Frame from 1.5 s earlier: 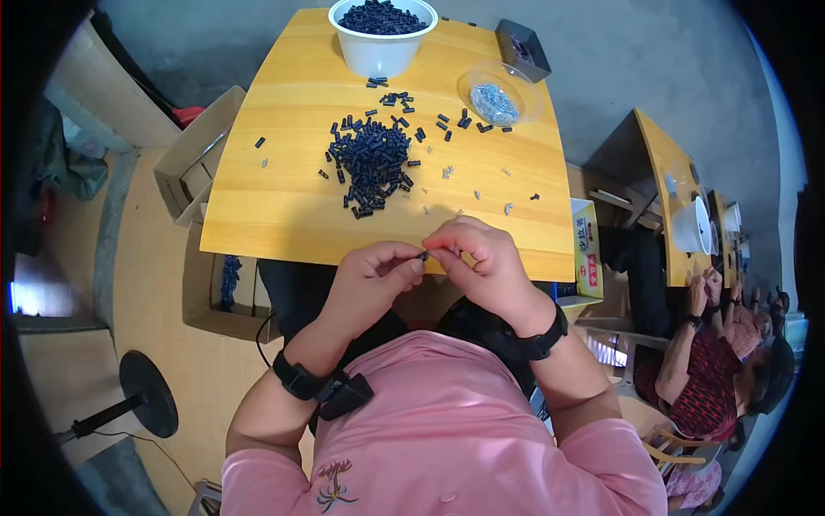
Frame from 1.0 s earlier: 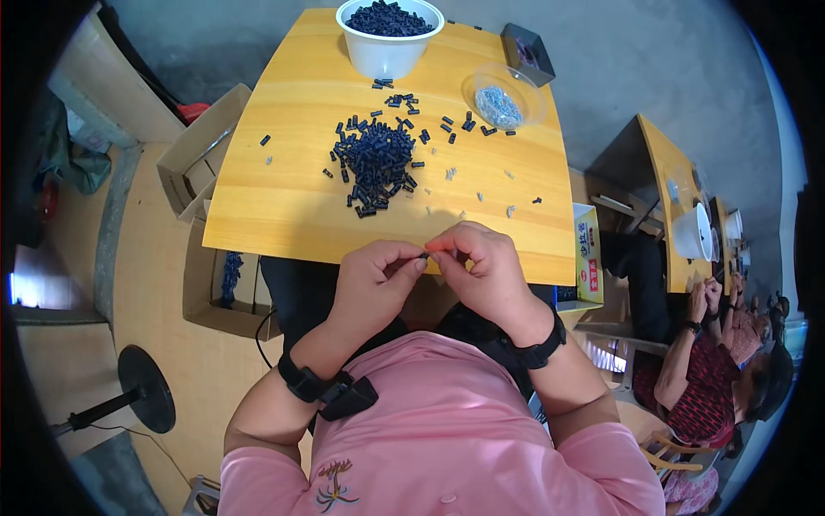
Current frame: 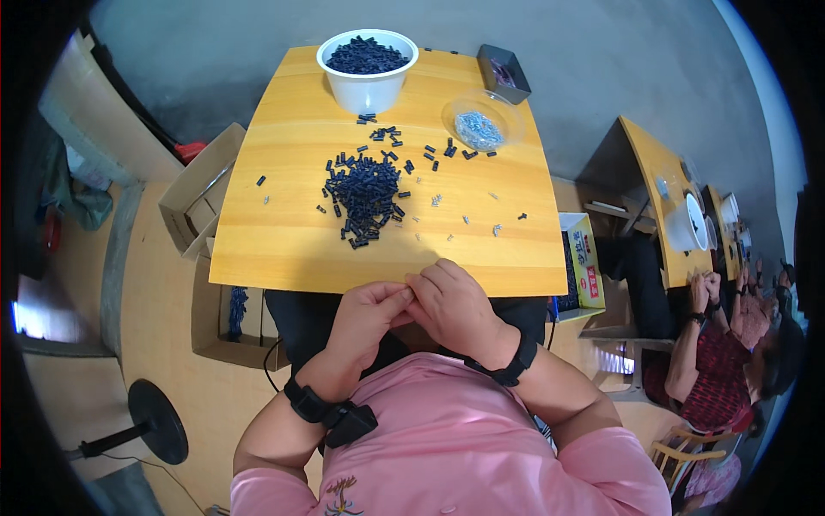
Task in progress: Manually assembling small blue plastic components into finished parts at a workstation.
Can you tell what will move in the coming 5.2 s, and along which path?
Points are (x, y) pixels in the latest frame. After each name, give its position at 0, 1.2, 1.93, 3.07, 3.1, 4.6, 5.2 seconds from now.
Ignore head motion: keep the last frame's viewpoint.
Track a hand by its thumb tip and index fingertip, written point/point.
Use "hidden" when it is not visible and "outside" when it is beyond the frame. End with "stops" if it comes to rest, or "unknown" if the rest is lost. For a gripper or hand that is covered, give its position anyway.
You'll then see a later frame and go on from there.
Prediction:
small dark blue plastic sleeve: hidden hidden hidden (379, 259) (381, 262) hidden (412, 281)
left hand: (405, 289)/(415, 293) (375, 309)/(388, 314) (192, 303)/(198, 304) (368, 263)/(372, 260) (370, 265)/(374, 263) (402, 275)/(409, 279) (402, 278)/(415, 283)
right hand: (414, 303)/(413, 280) (390, 328)/(395, 317) (399, 265)/(400, 258) (394, 265)/(397, 260) (396, 274)/(399, 269) (421, 283)/(420, 276) (422, 291)/(424, 279)

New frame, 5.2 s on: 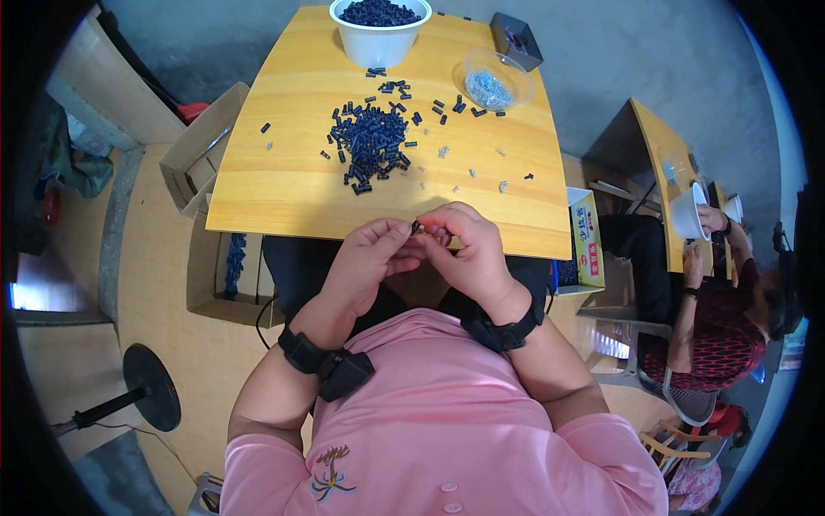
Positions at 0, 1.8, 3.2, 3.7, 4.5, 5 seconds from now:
small dark blue plastic sleeve: (415, 227) (406, 231) (413, 235) (415, 232) (378, 218) (356, 209)
left hand: (405, 224)/(417, 230) (399, 232)/(407, 231) (408, 237)/(415, 233) (414, 239)/(419, 234) (386, 227)/(396, 230) (349, 211)/(357, 211)
right hand: (424, 239)/(428, 226) (468, 188)/(463, 182) (426, 228)/(421, 221) (425, 232)/(420, 227) (396, 241)/(391, 219) (393, 183)/(394, 183)

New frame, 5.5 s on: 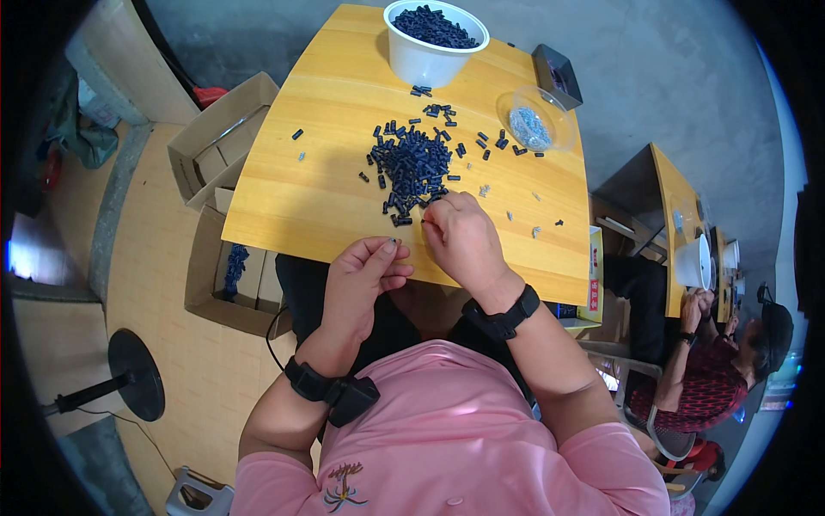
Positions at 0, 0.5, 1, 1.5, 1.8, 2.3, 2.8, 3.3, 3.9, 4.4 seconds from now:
small dark blue plastic sleeve: (397, 241) (411, 249) (443, 258) (451, 263) (450, 260) (467, 243) (467, 267) hidden hidden hidden
left hand: (388, 244)/(395, 243) (406, 252)/(411, 248) (440, 266)/(443, 259) (449, 269)/(451, 263) (447, 265)/(448, 262) (462, 251)/(462, 250) (460, 266)/(469, 274) (464, 290)/(469, 296) (453, 293)/(456, 295) (326, 264)/(340, 265)
right hand: (434, 222)/(437, 223) (438, 227)/(446, 224) (456, 250)/(456, 246) (458, 253)/(463, 251) (457, 252)/(461, 249) (469, 245)/(473, 240) (470, 281)/(477, 260) (470, 305)/(483, 291) (458, 310)/(471, 303) (430, 297)/(443, 286)

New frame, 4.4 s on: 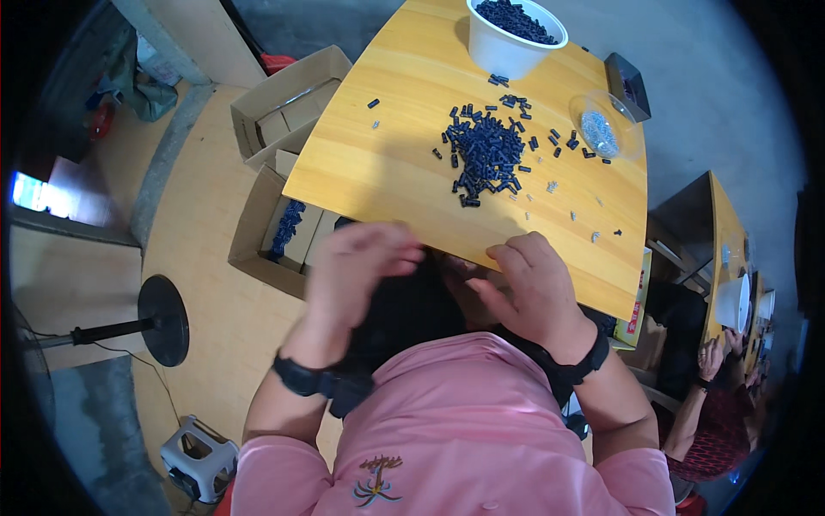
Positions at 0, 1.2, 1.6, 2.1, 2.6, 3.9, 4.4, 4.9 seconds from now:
small dark blue plastic sleeve: hidden hidden (510, 190) (515, 188) (508, 243) (498, 236) (497, 238) (518, 249)
left hand: (388, 231)/(401, 235) (482, 237)/(485, 233) (480, 234)/(485, 231) (480, 228)/(486, 227) (498, 244)/(503, 240) (492, 238)/(496, 239) (491, 240)/(495, 241) (514, 254)/(517, 249)
right hand: (487, 281)/(502, 272) (526, 240)/(529, 230) (523, 190)/(523, 191) (527, 197)/(531, 195) (517, 254)/(523, 244) (531, 212)/(532, 209) (519, 205)/(524, 205) (532, 244)/(527, 234)

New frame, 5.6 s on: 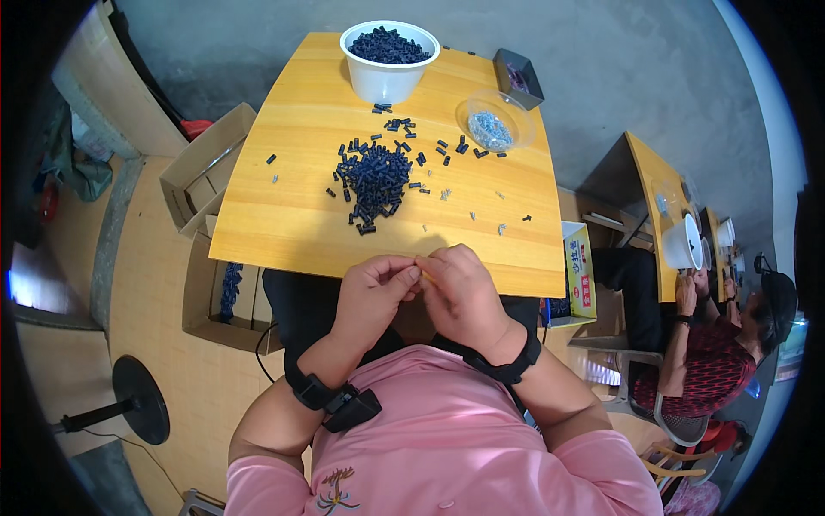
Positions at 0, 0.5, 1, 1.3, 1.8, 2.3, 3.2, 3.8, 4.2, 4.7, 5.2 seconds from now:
small dark blue plastic sleeve: (405, 257) (395, 255) (391, 252) (394, 252) (407, 257) (421, 259) stops
tiny dark plastic pin: hidden hidden (425, 190) (428, 195) (413, 269) (419, 266) (431, 260) hidden hidden hidden hidden
left hand: (416, 269)/(421, 266) (391, 257)/(397, 257) (386, 255)/(392, 256) (388, 255)/(393, 254) (405, 260)/(408, 256) (418, 266)/(419, 256) stops
right hand: (429, 279)/(423, 263) (428, 246)/(425, 229) (436, 193)/(437, 192) (435, 197)/(439, 197) (420, 276)/(422, 264) (434, 268)/(428, 264) (437, 257)/(440, 259) (438, 259)/(439, 254) stops

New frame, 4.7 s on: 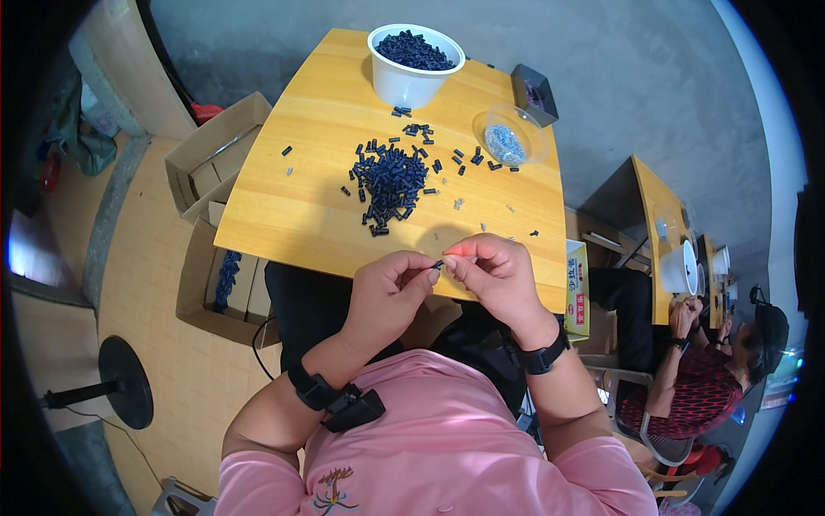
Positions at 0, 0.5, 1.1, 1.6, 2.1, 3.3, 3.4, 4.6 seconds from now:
small dark blue plastic sleeve: (437, 264) (436, 266) hidden hidden (432, 282) hidden hidden hidden
left hand: (433, 273)/(433, 270) (430, 273)/(431, 269) (425, 264)/(428, 264) (425, 270)/(436, 274) (427, 287)/(437, 292) (369, 298)/(375, 298) (340, 287)/(349, 289) (337, 245)/(342, 237)

